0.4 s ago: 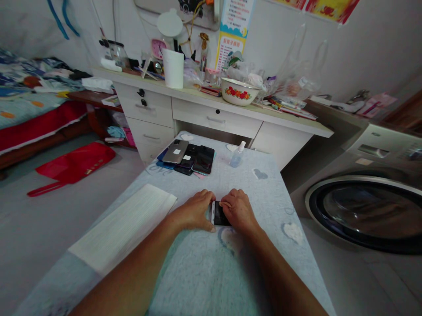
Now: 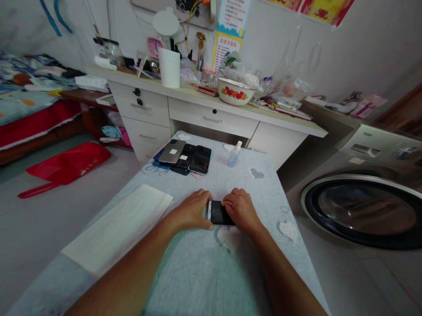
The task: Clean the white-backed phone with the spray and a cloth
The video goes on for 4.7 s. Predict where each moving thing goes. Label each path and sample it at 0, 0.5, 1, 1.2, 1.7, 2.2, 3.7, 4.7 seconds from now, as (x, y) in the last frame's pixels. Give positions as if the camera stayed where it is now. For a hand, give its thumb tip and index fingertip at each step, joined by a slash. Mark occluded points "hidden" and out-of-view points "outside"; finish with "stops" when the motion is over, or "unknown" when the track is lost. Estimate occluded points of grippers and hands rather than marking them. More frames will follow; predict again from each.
small cleaning wipe: hidden hidden (245, 217) (248, 223) (246, 206) (249, 223) hidden hidden
right hand: (224, 202)/(223, 205) (243, 203)/(241, 206) (249, 216)/(246, 219) (252, 223)/(249, 225) (249, 206)/(247, 207) (254, 224)/(251, 227) (248, 204)/(245, 206) (235, 211)/(231, 213)

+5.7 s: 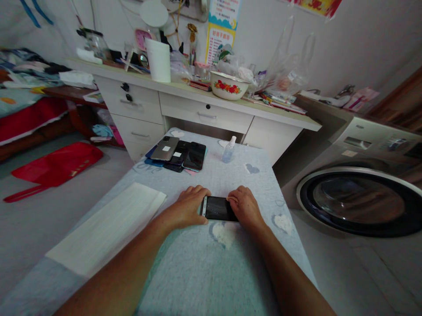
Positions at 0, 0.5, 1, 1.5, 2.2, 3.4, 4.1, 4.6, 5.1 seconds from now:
right hand: (230, 198)/(227, 200) (226, 214)/(223, 218) (240, 217)/(237, 221) (220, 213)/(217, 214) (236, 218)/(233, 223) (223, 220)/(220, 222) (248, 219)/(244, 224) (243, 219)/(239, 224) (223, 219)/(220, 223)

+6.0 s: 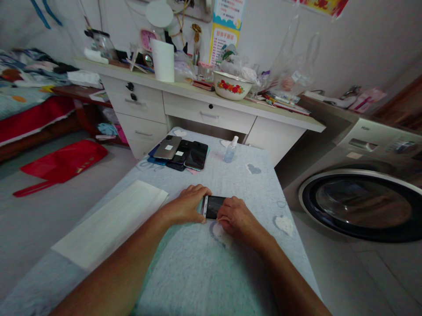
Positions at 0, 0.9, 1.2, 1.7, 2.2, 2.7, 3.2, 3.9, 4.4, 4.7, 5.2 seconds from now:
small cleaning wipe: hidden hidden (241, 201) (245, 209) hidden hidden hidden hidden hidden hidden hidden
right hand: (222, 219)/(219, 221) (247, 212)/(243, 213) (244, 201)/(241, 202) (249, 210)/(245, 211) (243, 199)/(241, 201) (246, 219)/(242, 224) (241, 199)/(239, 201) (224, 195)/(221, 199) (237, 197)/(234, 200) (226, 201)/(223, 204) (222, 204)/(221, 207)

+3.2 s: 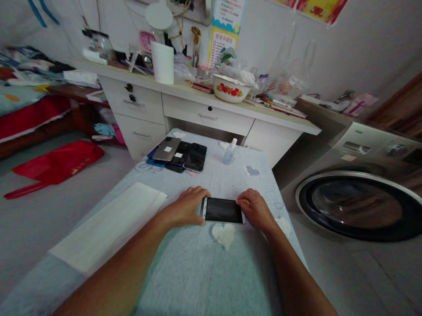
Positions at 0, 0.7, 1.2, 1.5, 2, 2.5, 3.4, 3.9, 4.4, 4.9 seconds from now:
right hand: (240, 201)/(238, 203) (223, 197)/(220, 201) (236, 198)/(233, 202) (225, 202)/(222, 206) (222, 206)/(220, 209) (218, 211)/(216, 214) (230, 203)/(227, 205) (225, 208)/(224, 209) (238, 204)/(235, 207) (239, 218)/(236, 222)

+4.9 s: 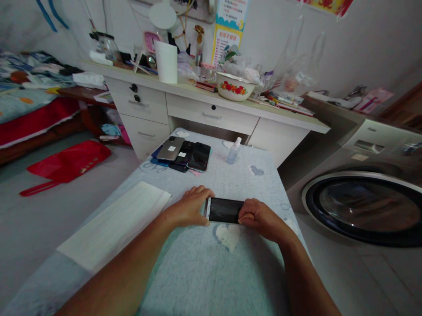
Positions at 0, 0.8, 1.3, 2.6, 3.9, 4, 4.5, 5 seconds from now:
left hand: (206, 222)/(214, 201) (206, 223)/(214, 202) (206, 224)/(214, 201) (208, 225)/(209, 178) (207, 223)/(210, 200) stops
right hand: (244, 219)/(241, 224) (238, 218)/(235, 224) (243, 198)/(241, 202) (210, 201)/(207, 204) (210, 205)/(208, 206) (212, 200)/(209, 202) (210, 215)/(208, 218) (216, 198)/(216, 199)

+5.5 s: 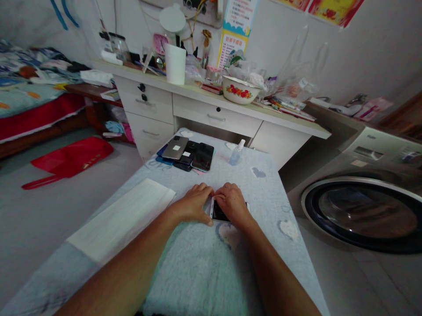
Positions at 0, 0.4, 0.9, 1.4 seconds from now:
right hand: (216, 196)/(214, 197) (228, 196)/(226, 199) (243, 199)/(241, 203) (252, 204)/(249, 206)

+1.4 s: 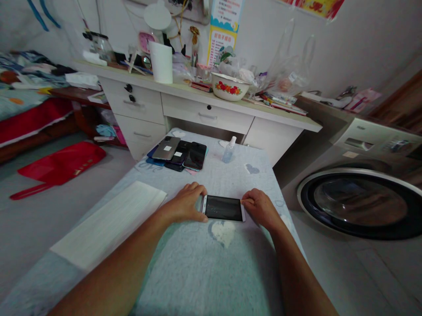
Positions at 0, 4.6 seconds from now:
small cleaning wipe: (242, 201) (244, 212)
right hand: (245, 200)/(242, 203) (248, 212)/(246, 213)

